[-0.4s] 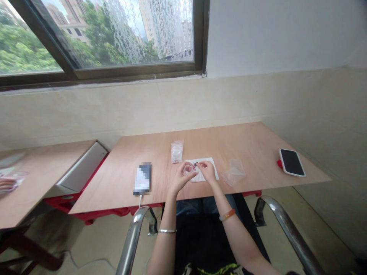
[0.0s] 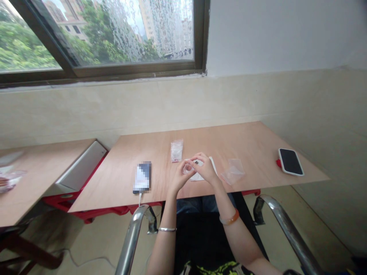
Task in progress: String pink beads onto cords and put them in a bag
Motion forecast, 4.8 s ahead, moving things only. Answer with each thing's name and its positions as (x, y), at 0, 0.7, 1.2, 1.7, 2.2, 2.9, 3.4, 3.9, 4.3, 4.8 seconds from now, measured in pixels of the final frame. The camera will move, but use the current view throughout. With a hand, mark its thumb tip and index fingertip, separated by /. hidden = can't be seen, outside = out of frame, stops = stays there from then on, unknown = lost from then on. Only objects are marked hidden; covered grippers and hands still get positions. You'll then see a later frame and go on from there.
right hand: (190, 161)/(190, 162) (195, 168)/(195, 167) (198, 164)/(197, 165) (187, 162)/(187, 161) (192, 169)/(192, 168) (197, 161)/(196, 162) (194, 159)/(192, 156) (197, 169)/(196, 163) (203, 167)/(200, 165) (202, 166)/(200, 165)

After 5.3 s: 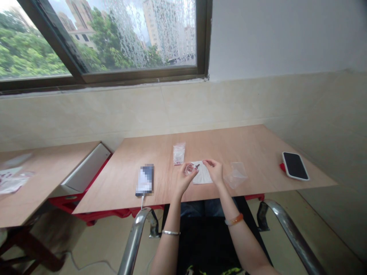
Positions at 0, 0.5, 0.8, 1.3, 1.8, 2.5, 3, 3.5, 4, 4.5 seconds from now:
small clear zip bag with beads: (190, 169) (190, 169) (191, 170) (197, 164) (198, 168) (199, 168) (199, 170) (199, 172) (201, 174) (196, 170)
left hand: (197, 170)/(194, 167) (197, 169)/(194, 166) (198, 171)/(193, 166) (202, 170)/(195, 166) (190, 162)/(192, 163) (194, 162)/(196, 166) (196, 163)/(198, 165) (198, 164)/(201, 166) (198, 163)/(201, 167) (189, 160)/(190, 170)
right hand: (204, 161)/(203, 162) (192, 169)/(189, 167) (194, 171)/(193, 173) (207, 159)/(206, 162) (210, 159)/(209, 157) (205, 159)/(203, 161) (201, 162)/(199, 163) (201, 163)/(199, 163) (200, 163)/(198, 164) (201, 159)/(192, 161)

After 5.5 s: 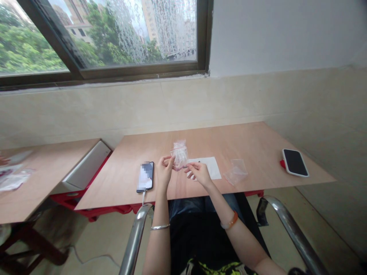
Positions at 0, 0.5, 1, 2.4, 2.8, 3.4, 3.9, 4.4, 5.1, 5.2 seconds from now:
small clear zip bag: hidden hidden hidden (208, 165) (203, 162) (202, 161) (202, 161) (202, 158) (191, 166) (186, 166)
left hand: (174, 158)/(173, 159) (175, 161)/(173, 158) (175, 160)/(173, 156) (201, 156)/(197, 153) (201, 163)/(200, 156) (200, 163)/(202, 163) (200, 164)/(200, 161) (203, 165)/(204, 162) (195, 168)/(191, 160) (190, 167)/(185, 159)
right hand: (187, 165)/(185, 167) (183, 161)/(183, 163) (185, 159)/(185, 161) (214, 156)/(217, 153) (203, 160)/(206, 156) (205, 161)/(210, 160) (203, 162)/(207, 162) (204, 164)/(200, 161) (198, 164)/(195, 164) (198, 163)/(196, 164)

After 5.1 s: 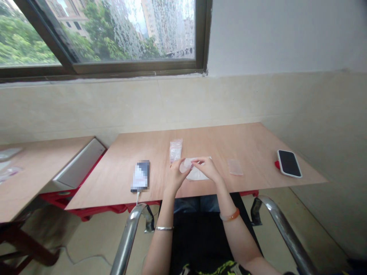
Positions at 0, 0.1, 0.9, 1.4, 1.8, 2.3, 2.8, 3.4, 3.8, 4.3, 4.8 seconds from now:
right hand: (194, 163)/(190, 163) (194, 163)/(191, 163) (189, 168)/(190, 169) (195, 159)/(194, 159) (193, 159)/(192, 156) (189, 171)/(187, 167) (189, 168)/(187, 168) (189, 168)/(188, 168) (190, 167)/(189, 167) (187, 159)/(186, 159) (192, 166)/(191, 164)

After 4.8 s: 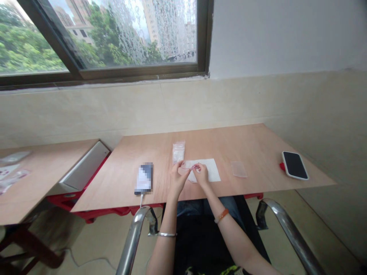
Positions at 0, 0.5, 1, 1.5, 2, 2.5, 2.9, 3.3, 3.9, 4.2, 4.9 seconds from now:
left hand: (189, 169)/(184, 161) (188, 169)/(184, 162) (191, 170)/(185, 162) (193, 170)/(188, 163) (193, 169)/(189, 163) (194, 170)/(190, 163) (195, 174)/(191, 165) (196, 171)/(192, 163) (194, 171)/(190, 163) stops
right hand: (195, 168)/(194, 166) (193, 169)/(192, 168) (197, 162)/(196, 163) (193, 162)/(192, 163) (195, 169)/(195, 167) (194, 170)/(193, 170) (195, 162)/(195, 162) (196, 159)/(196, 161) (194, 172)/(193, 170) (195, 171)/(194, 170) (197, 170)/(197, 169)

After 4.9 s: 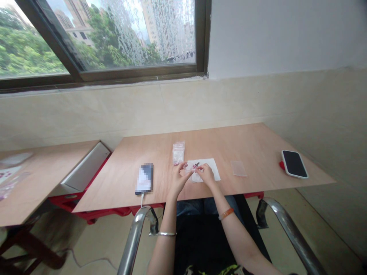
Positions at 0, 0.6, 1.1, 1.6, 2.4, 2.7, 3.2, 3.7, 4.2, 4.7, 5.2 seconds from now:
right hand: (197, 169)/(197, 169) (197, 170)/(196, 169) (191, 164)/(191, 162) (198, 169)/(199, 167) (190, 165)/(189, 165) (194, 161)/(192, 163) (199, 165)/(197, 162) (201, 166)/(201, 165) (200, 164)/(201, 165) (195, 162)/(193, 162) (193, 176)/(193, 161)

